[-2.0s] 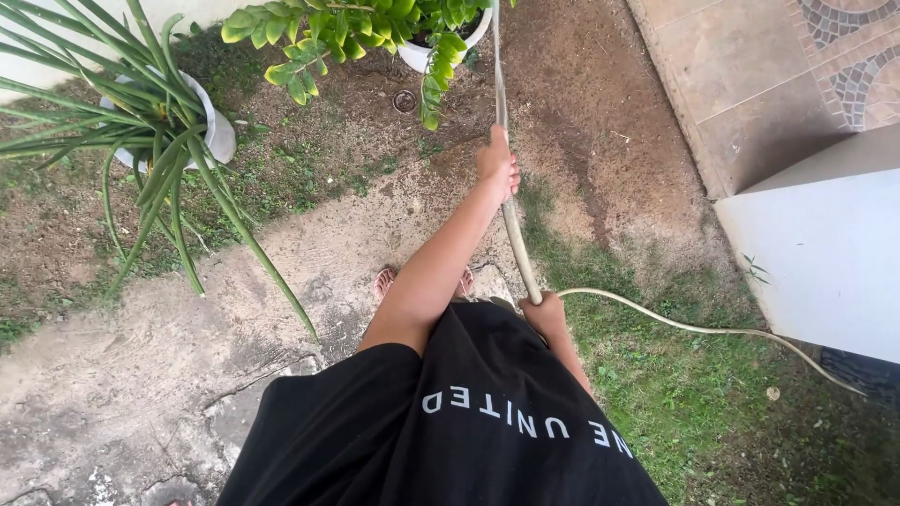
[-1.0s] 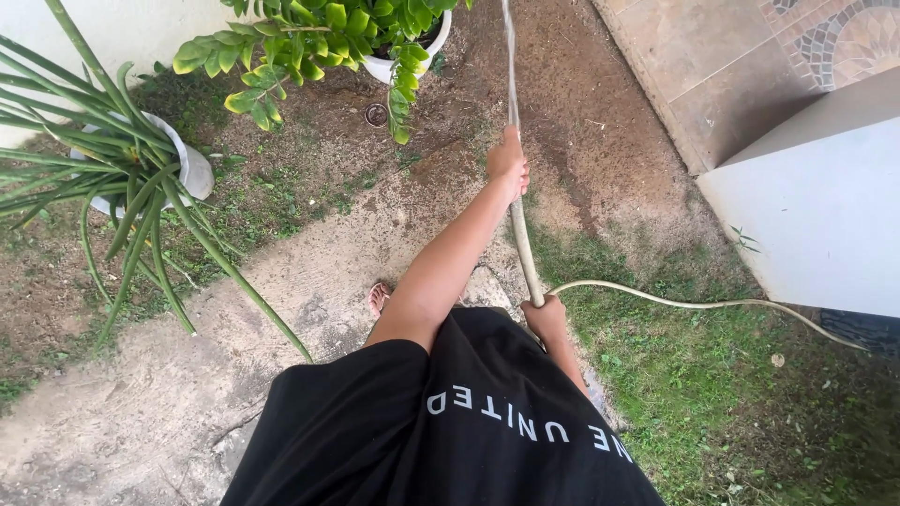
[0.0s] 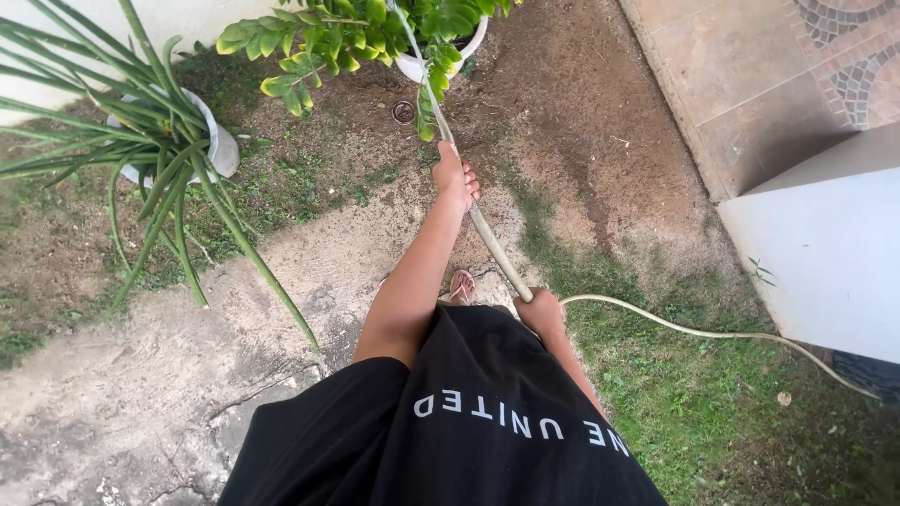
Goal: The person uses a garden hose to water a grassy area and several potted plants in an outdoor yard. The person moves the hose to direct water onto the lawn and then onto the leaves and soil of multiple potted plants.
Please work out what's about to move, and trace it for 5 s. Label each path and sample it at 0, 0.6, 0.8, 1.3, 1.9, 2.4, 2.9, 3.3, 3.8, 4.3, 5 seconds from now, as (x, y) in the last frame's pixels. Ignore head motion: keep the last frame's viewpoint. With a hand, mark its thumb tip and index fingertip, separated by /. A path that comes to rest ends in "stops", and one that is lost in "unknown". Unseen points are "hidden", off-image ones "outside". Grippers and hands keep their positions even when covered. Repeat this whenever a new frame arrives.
beige garden hose: (502, 259) (502, 260) (504, 267) (509, 266) (515, 276) (503, 274) (504, 274) (505, 275) (508, 268) (502, 267) (510, 268)
left hand: (440, 141)/(463, 167) (450, 144)/(466, 169) (448, 155)/(466, 178) (467, 149)/(481, 173) (477, 162)/(491, 183) (449, 169)/(466, 187) (454, 169)/(472, 186) (457, 167)/(474, 185) (462, 149)/(478, 174) (453, 153)/(467, 176) (472, 150)/(486, 173)
right hand: (516, 300)/(517, 302) (517, 304)/(520, 306) (518, 310)/(521, 312) (520, 310)/(525, 312) (525, 322)/(528, 323) (520, 319)/(523, 320) (518, 320)/(521, 321) (519, 320)/(522, 322) stops

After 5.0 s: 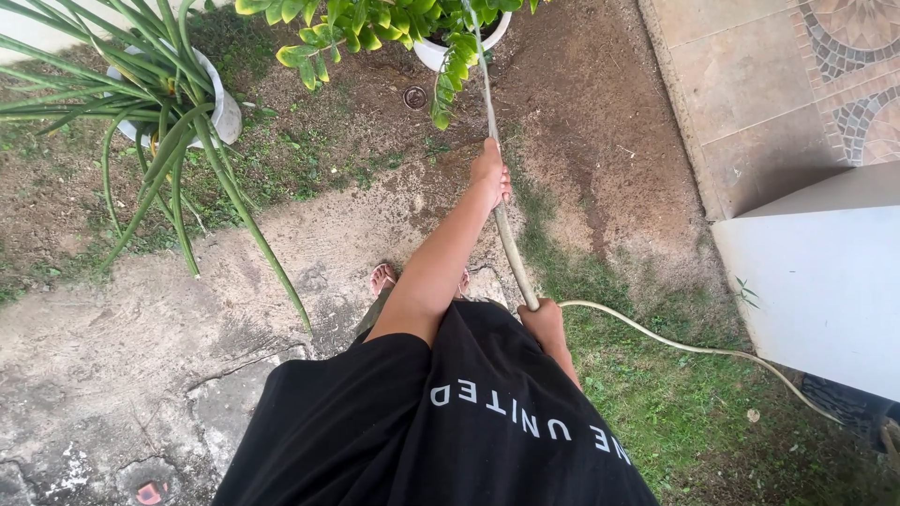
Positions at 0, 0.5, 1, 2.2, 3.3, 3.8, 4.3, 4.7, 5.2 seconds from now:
beige garden hose: (516, 263) (525, 274) (523, 275) (507, 258) (401, 247) (405, 252) (406, 259) (404, 260) (413, 258)
left hand: (492, 141)/(503, 165) (504, 157)/(517, 181) (499, 161)/(513, 184) (457, 137)/(477, 163) (276, 186)/(306, 196) (282, 201)/(311, 208) (281, 211)/(310, 217) (281, 213)/(310, 218) (298, 196)/(325, 205)
right hand: (520, 309)/(524, 311) (529, 321)/(531, 323) (527, 324)/(531, 324) (519, 301)/(523, 302) (438, 270)/(442, 267) (443, 275)/(447, 271) (441, 281)/(444, 275) stops

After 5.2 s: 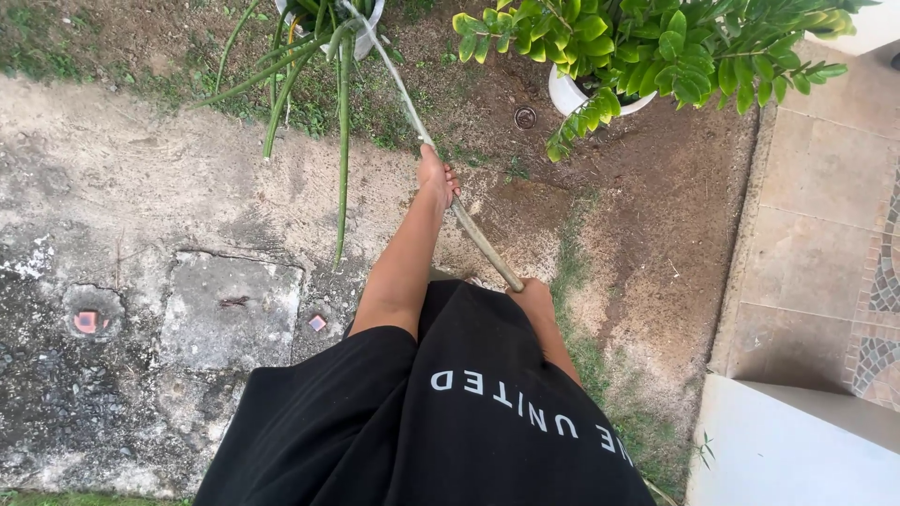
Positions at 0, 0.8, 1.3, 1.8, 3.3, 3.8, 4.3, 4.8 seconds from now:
beige garden hose: (491, 253) (493, 252) (482, 252) (489, 253) (493, 243) (504, 240) (493, 244) (491, 247)
left hand: (426, 145)/(444, 166) (429, 142)/(446, 162) (402, 150)/(426, 169) (418, 148)/(438, 167) (418, 133)/(438, 154) (420, 137)/(445, 155) (402, 138)/(429, 156) (404, 139)/(427, 158)
right hand: (506, 290)/(507, 288) (509, 290)/(509, 286) (502, 287)/(501, 284) (505, 290)/(507, 286) (509, 277)/(510, 276) (514, 271)/(526, 280) (505, 273)/(513, 285) (505, 278)/(512, 284)

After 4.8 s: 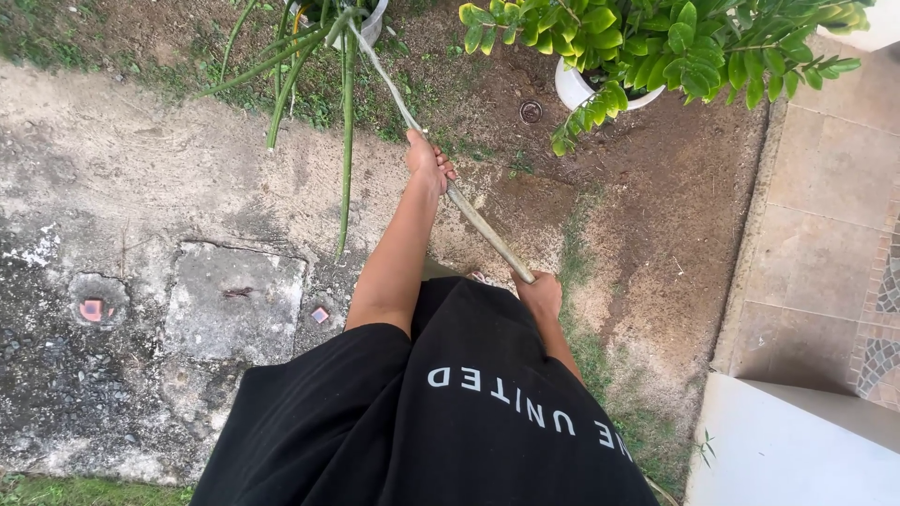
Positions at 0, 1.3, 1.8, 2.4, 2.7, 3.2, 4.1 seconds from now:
left hand: (408, 131)/(432, 149) (415, 126)/(439, 146) (405, 141)/(430, 158) (427, 134)/(448, 155) (451, 127)/(471, 152) (436, 135)/(455, 157) (413, 145)/(439, 164)
right hand: (509, 272)/(515, 279) (511, 275)/(517, 279) (512, 280)/(516, 285) (513, 287)/(518, 290) stops

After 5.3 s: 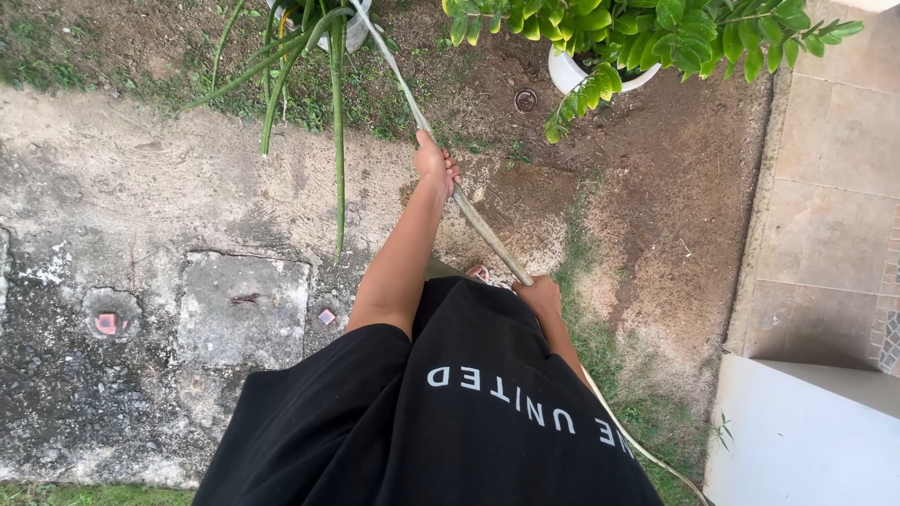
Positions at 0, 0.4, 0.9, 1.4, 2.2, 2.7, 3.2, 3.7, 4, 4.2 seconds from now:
beige garden hose: (496, 246) (498, 245) (497, 245) (512, 247) (558, 284) (595, 335) (612, 337) (608, 341) (612, 340) (616, 337)
left hand: (420, 131)/(442, 152) (425, 130)/(445, 152) (426, 127)/(450, 151) (507, 113)/(514, 146) (621, 130)/(612, 168) (611, 161)/(604, 198) (611, 157)/(602, 196) (585, 157)/(588, 194) (572, 152)/(579, 187) (581, 154)/(585, 188)
right hand: (509, 283)/(519, 285) (512, 285)/(520, 287) (511, 286)/(520, 287) (508, 296)/(516, 300) (590, 209)/(558, 227) (577, 228)/(548, 253) (570, 225)/(546, 240) (568, 227)/(547, 249) (565, 221)/(545, 247) (572, 219)/(550, 247)

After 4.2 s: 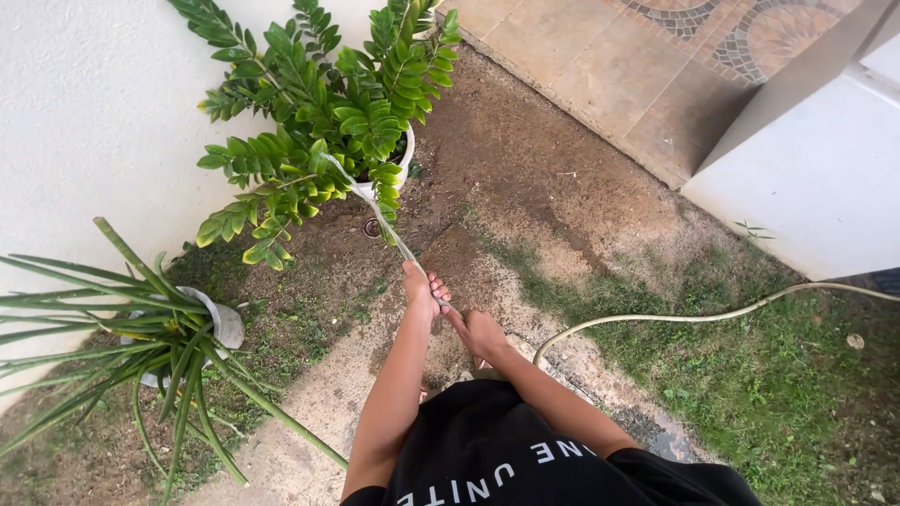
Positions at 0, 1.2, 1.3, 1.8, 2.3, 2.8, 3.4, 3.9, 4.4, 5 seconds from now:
beige garden hose: (570, 330) (564, 332) (558, 335) (559, 339) (566, 349) (394, 348) (503, 396) (585, 489) outside outside
left hand: (406, 262)/(433, 276) (417, 251)/(441, 273) (417, 251)/(440, 273) (405, 260)/(429, 276) (407, 261)/(433, 274) (334, 327)/(367, 324) (275, 412)/(303, 413) (379, 400)/(404, 419) outside outside
right hand: (444, 309)/(461, 333) (452, 305)/(464, 329) (452, 306)/(465, 330) (444, 310)/(459, 330) (446, 313)/(461, 335) (389, 356)/(423, 372) (336, 426)/(374, 426) (435, 465)/(452, 470) outside outside

